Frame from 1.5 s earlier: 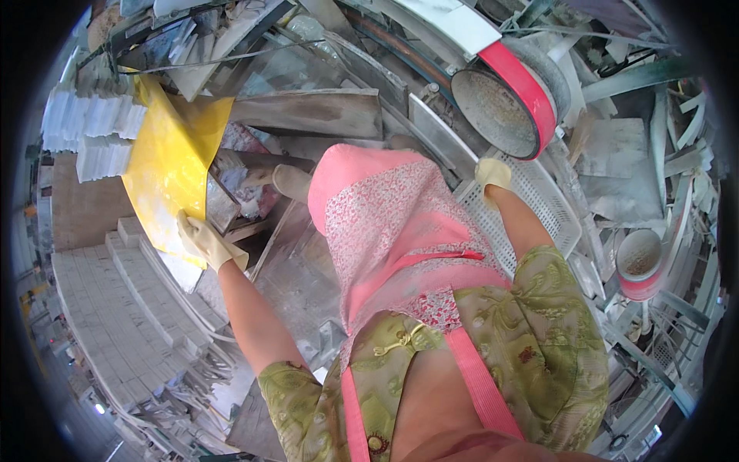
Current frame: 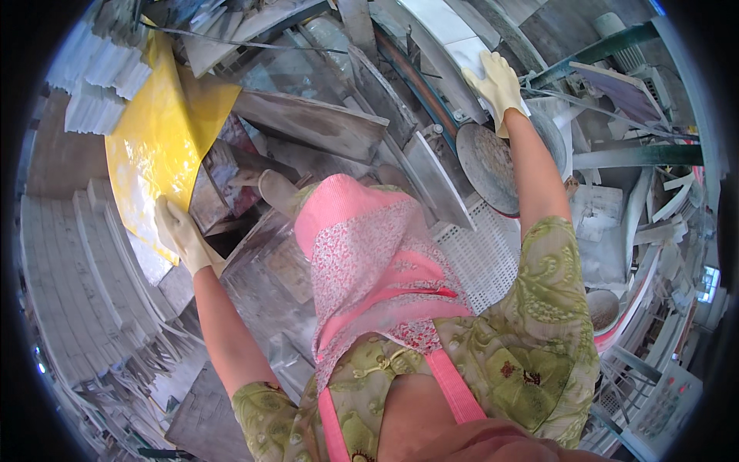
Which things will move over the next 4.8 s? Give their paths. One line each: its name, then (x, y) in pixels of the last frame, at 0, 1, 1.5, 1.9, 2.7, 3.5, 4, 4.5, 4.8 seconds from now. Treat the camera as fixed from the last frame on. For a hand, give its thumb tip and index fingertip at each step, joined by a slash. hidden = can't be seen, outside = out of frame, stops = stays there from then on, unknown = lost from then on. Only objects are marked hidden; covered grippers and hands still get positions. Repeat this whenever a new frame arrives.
white marble tile stack: (471, 60) (497, 99) (482, 74) (502, 57) (168, 188) (152, 202) (148, 214) (149, 218) (153, 223)
white marble tile: hidden hidden hidden hidden (473, 49) (473, 49) (472, 57) (453, 30) (445, 20)
left hand: (168, 202)/(163, 197) (170, 198)/(164, 193) (172, 198)/(165, 194) (173, 196)/(162, 194) (176, 200)/(162, 201) (165, 197)/(163, 204) (159, 208)/(158, 212) (159, 213)/(152, 217) (162, 216)/(161, 220)
right hand: (460, 71)/(480, 58) (497, 120)/(510, 88) (491, 92)/(489, 59) (497, 73)/(505, 56) (149, 233)/(161, 210) (491, 83)/(502, 67) (476, 80)/(477, 47) (461, 50)/(460, 24) (449, 33)/(445, 12)

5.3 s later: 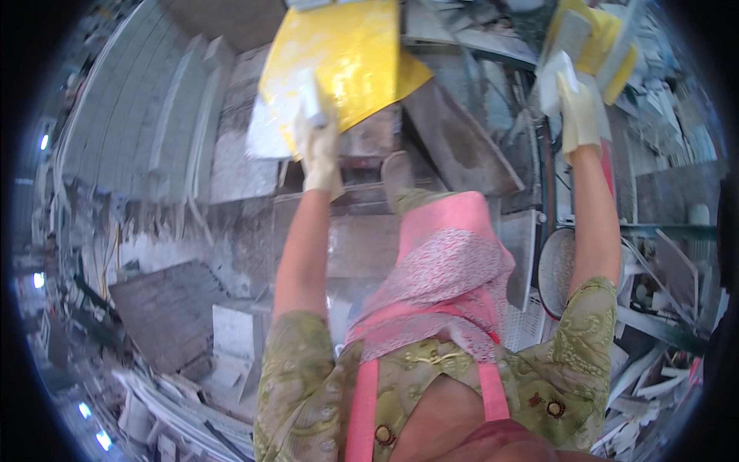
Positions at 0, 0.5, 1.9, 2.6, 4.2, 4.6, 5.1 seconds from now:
white marble tile stack: (311, 98) (321, 96) (301, 100) (306, 101) (309, 96) (298, 88) (305, 91)
white marble tile: (555, 81) (338, 83) hidden hidden hidden hidden hidden
left hand: (332, 108)/(306, 102) (356, 126)/(308, 84) (326, 113)/(309, 110) (331, 114)/(311, 111) (334, 110)/(315, 91) (325, 101)/(302, 81) (333, 103)/(311, 81)
right hand: (559, 76)/(552, 82) (314, 90)/(326, 92) (571, 212)/(572, 195) (567, 215)/(565, 212) (568, 204)/(572, 207) unknown

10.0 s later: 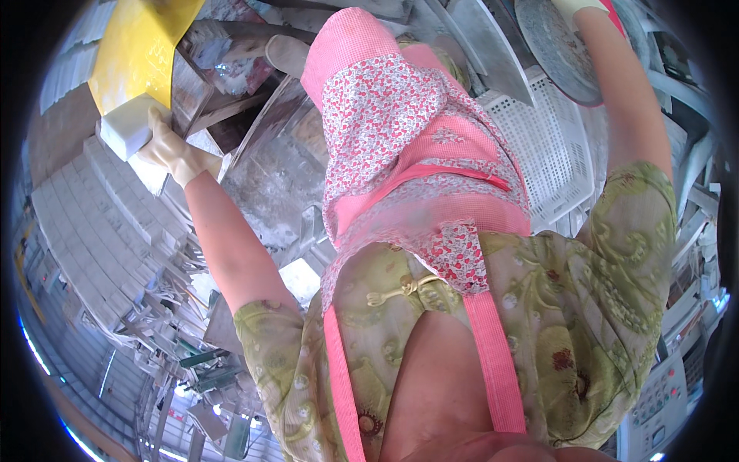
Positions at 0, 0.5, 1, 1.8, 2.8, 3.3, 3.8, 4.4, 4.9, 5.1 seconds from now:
white marble tile stack: (132, 127) (131, 126) (134, 124) (137, 122) (140, 107) (144, 101) (140, 102) (137, 114) (141, 119) (140, 122)
white marble tile: hidden hidden outside outside hidden (129, 87) hidden hidden hidden hidden
left hand: (153, 106)/(138, 113) (154, 106)/(135, 115) (156, 104)/(148, 109) (160, 104)/(158, 112) (163, 90)/(156, 105) (188, 83)/(135, 115) (177, 84)/(133, 121) (155, 97)/(150, 121) (152, 107)/(145, 129) (152, 109)/(145, 132)

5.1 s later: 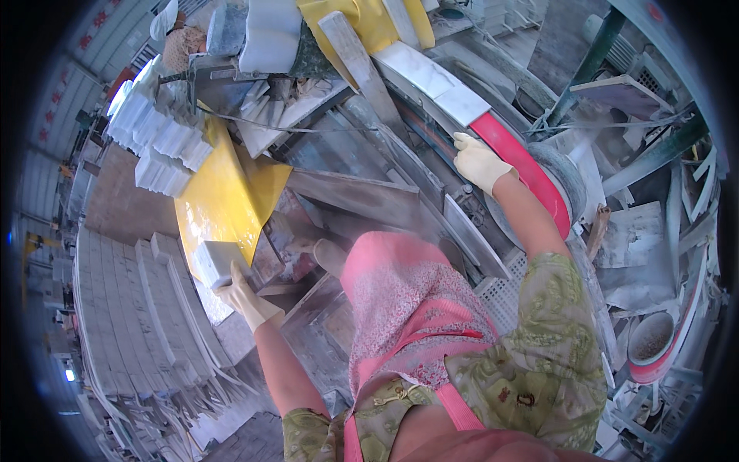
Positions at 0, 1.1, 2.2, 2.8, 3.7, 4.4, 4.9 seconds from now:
left hand: (232, 260)/(218, 273) (239, 261)/(221, 268) (244, 252)/(231, 269) (246, 250)/(239, 268) (238, 261)/(219, 276) (238, 261)/(219, 278) unknown
right hand: (463, 159)/(456, 149) (459, 155)/(457, 152) (461, 148)/(466, 143) (467, 152)/(473, 150) (452, 167)/(464, 168) stops

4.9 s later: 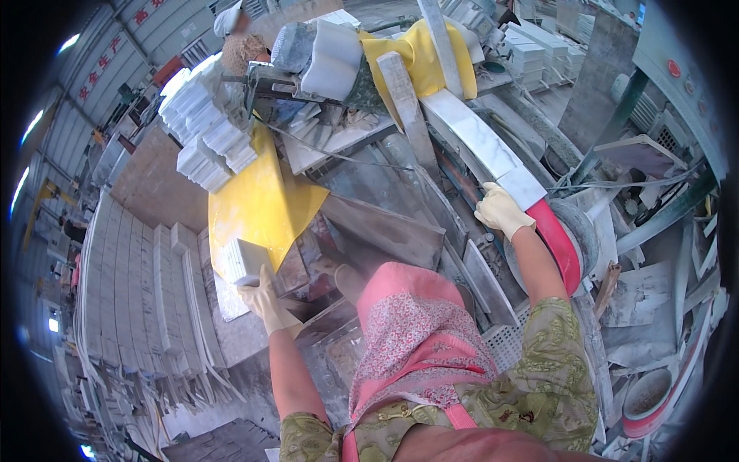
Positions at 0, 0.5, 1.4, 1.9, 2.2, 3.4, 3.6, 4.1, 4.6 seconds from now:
white marble tile: (522, 189) (522, 189) (524, 194) (528, 201) (522, 187) (326, 191) (271, 233) hidden hidden
right hand: (477, 216)/(488, 216) (478, 213)/(490, 216) (518, 215)/(522, 183) (524, 216)/(527, 182) (524, 202)/(525, 176) (327, 185)/(332, 186) (256, 249)/(270, 228) (246, 271)/(263, 260) (441, 187)/(436, 175)

